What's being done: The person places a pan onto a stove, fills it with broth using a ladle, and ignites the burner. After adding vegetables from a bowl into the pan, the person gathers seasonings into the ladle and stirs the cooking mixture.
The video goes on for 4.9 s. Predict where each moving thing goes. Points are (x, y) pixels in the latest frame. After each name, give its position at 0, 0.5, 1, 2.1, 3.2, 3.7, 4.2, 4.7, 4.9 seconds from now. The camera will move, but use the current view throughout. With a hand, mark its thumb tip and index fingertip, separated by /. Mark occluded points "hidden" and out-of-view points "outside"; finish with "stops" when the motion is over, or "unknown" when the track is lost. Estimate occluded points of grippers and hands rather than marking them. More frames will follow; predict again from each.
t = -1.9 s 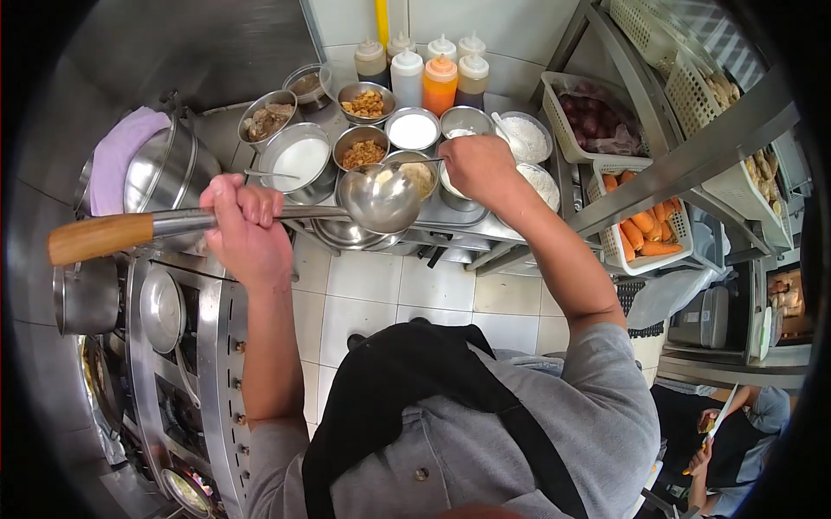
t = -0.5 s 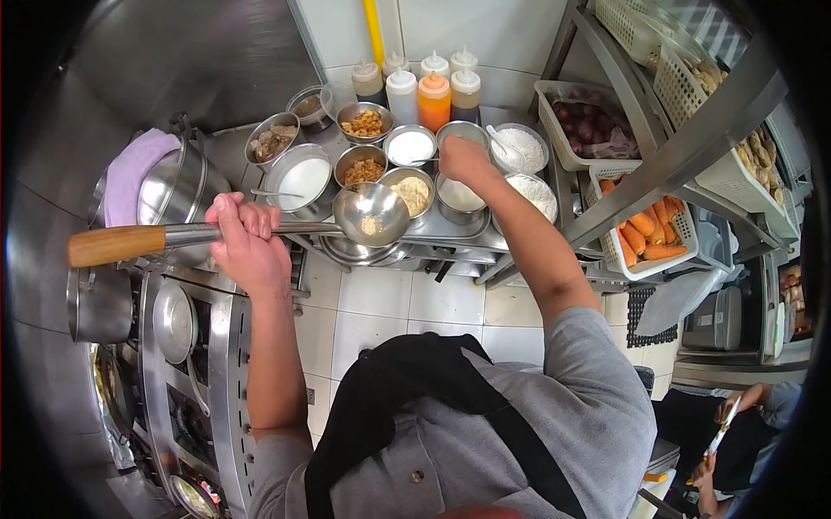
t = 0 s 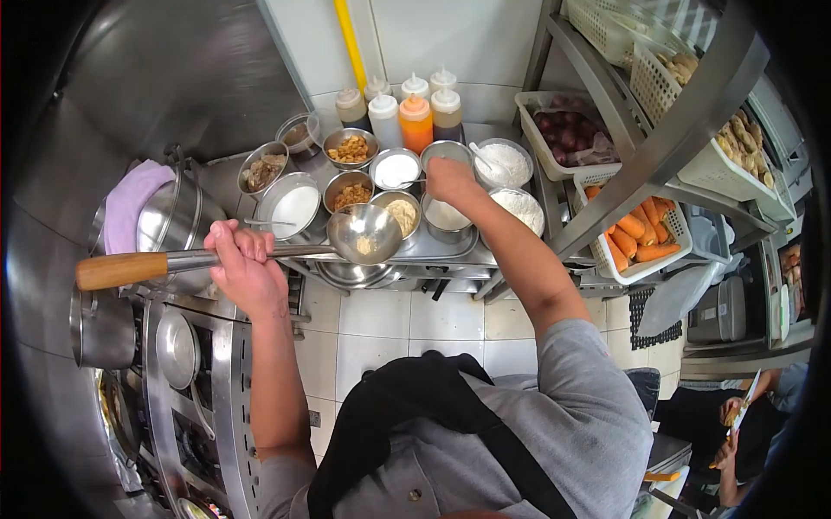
steel ladle with wooden handle: (283, 250) (289, 249) (294, 245) (304, 245) (303, 245) (212, 365) outside outside outside
small metal seasoning spoon: (414, 182) (415, 181) (415, 179) (449, 207) (446, 209) hidden hidden hidden hidden
left hand: (215, 224)/(234, 227) (217, 224)/(236, 227) (223, 221)/(244, 223) (232, 224)/(253, 226) (235, 224)/(258, 227) (163, 368)/(178, 361) outside outside outside
right hand: (435, 179)/(436, 176) (434, 180)/(434, 177) (439, 179)/(437, 176) (474, 204)/(473, 203) (493, 190)/(492, 188) (401, 265)/(406, 262) (296, 472)/(300, 467) outside outside

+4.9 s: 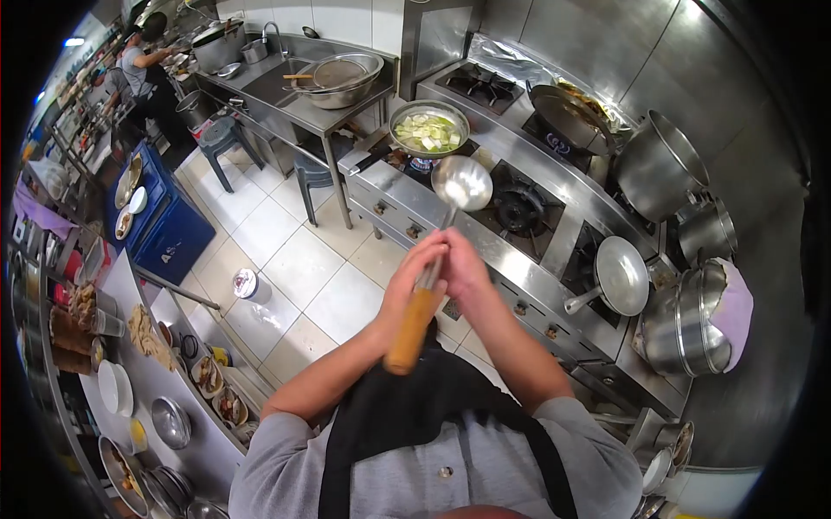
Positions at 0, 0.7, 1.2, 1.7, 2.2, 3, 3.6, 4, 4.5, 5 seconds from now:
steel ladle with wooden handle: (441, 236) (444, 158) (425, 158) (431, 157) (427, 151) (455, 136) (451, 147) (460, 147) (446, 142) (446, 143)
left hand: (442, 280)/(443, 252) (376, 162)/(369, 153) (373, 156)/(370, 164) (295, 239)/(292, 247) (292, 259)/(290, 267) (293, 252)/(291, 260) (293, 251)/(291, 258) (300, 245)/(298, 252) stops
right hand: (441, 230)/(433, 233) (443, 171)/(447, 164) (428, 176)/(433, 166) (428, 166)/(429, 168) (429, 169)/(429, 168) (458, 152)/(464, 147) (451, 162)/(454, 165) (458, 163)/(463, 162) (444, 150)/(443, 154) (443, 153)/(445, 157)

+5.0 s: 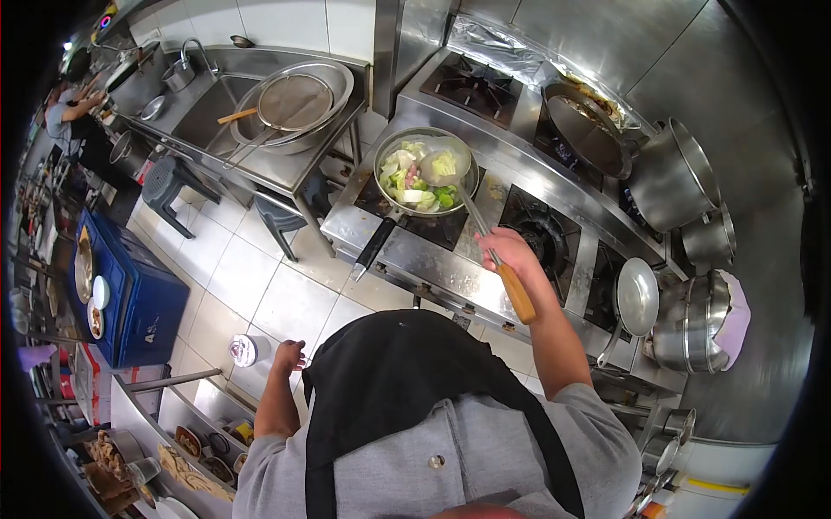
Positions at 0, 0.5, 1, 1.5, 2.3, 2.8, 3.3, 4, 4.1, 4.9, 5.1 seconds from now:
steel ladle with wooden handle: (479, 223) (486, 221) (480, 229) (459, 224) (471, 227) (465, 218) (458, 224) (470, 235) (470, 236) (482, 229) (478, 231)
left hand: (303, 342)/(301, 346) (305, 342)/(303, 346) (310, 345)/(307, 349) (309, 340)/(307, 343) (309, 341)/(307, 344) (310, 347)/(306, 348) (309, 346)/(307, 348) (309, 344)/(305, 343) (311, 342)/(306, 341) (321, 340)/(317, 342) (318, 354)/(315, 353)
right hand: (479, 240)/(480, 242) (488, 243)/(494, 234) (482, 251)/(485, 251) (463, 249)/(468, 238) (477, 262)/(480, 258) (472, 244)/(475, 233) (465, 252)/(469, 240) (471, 262)/(471, 259) (472, 264)/(472, 261) (482, 247)/(489, 241) (475, 250)/(480, 251)

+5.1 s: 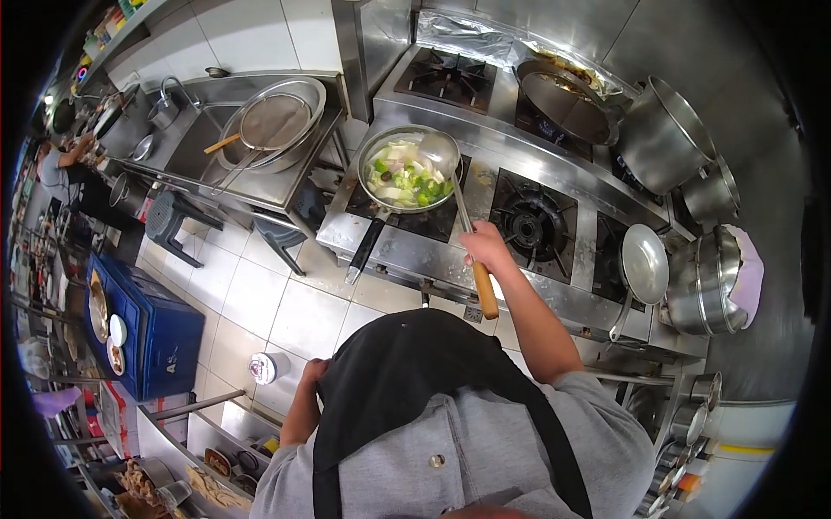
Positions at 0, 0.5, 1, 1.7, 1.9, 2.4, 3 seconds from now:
steel ladle with wooden handle: (465, 218) (463, 224) (466, 231) (534, 235) (529, 239) (519, 242) (512, 252)
left hand: (330, 360)/(327, 361) (322, 356)/(322, 360) (324, 355)/(324, 360) (321, 333)/(319, 338) (300, 290)/(302, 295) (217, 26)/(209, 11) outside
right hand: (464, 237)/(470, 238) (461, 230)/(458, 233) (465, 256)/(470, 251) (527, 253)/(524, 247) (520, 260)/(518, 256) (501, 287)/(510, 281) (484, 306)/(493, 302)

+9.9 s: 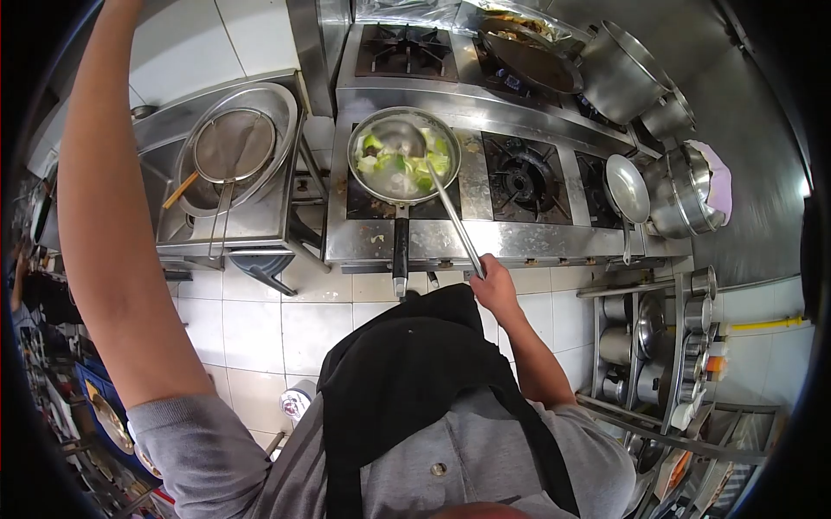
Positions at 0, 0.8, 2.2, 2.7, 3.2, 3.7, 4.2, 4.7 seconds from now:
steel ladle with wooden handle: hidden (522, 208) (522, 208) (523, 210) (522, 208) (523, 208) (511, 196) (495, 221)

